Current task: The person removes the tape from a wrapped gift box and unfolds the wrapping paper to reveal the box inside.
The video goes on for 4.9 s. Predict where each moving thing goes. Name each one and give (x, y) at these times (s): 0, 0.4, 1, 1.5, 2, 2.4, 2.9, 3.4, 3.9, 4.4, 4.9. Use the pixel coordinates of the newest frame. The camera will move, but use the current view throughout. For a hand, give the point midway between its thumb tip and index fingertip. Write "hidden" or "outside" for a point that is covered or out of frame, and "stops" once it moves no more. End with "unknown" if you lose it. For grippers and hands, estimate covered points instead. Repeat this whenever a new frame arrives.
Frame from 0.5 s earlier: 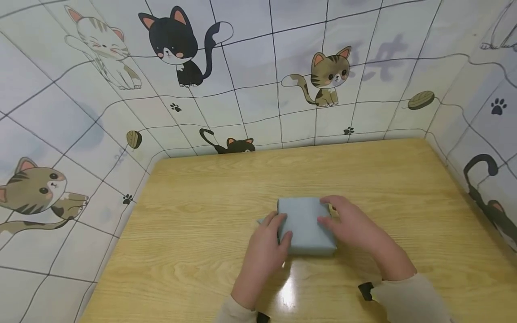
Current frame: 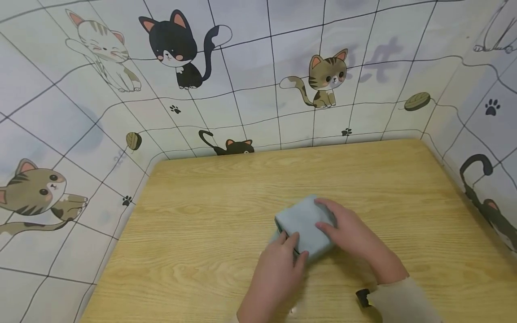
gift box wrapped in light blue paper: (305, 229) (315, 240) (317, 238) stops
left hand: (306, 243) (290, 238) (301, 242) (303, 234) (322, 248) stops
right hand: (319, 212) (317, 216) (324, 206) (321, 216) (313, 218) (314, 218) (313, 219) (315, 218) (315, 218) (317, 210) (313, 181)

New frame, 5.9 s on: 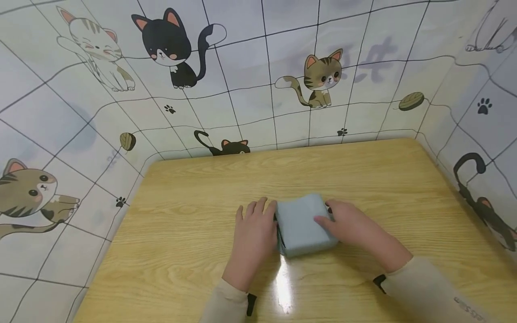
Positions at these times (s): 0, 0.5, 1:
left hand: (280, 214) (284, 201) (295, 196)
right hand: (324, 212) (323, 198) (314, 198)

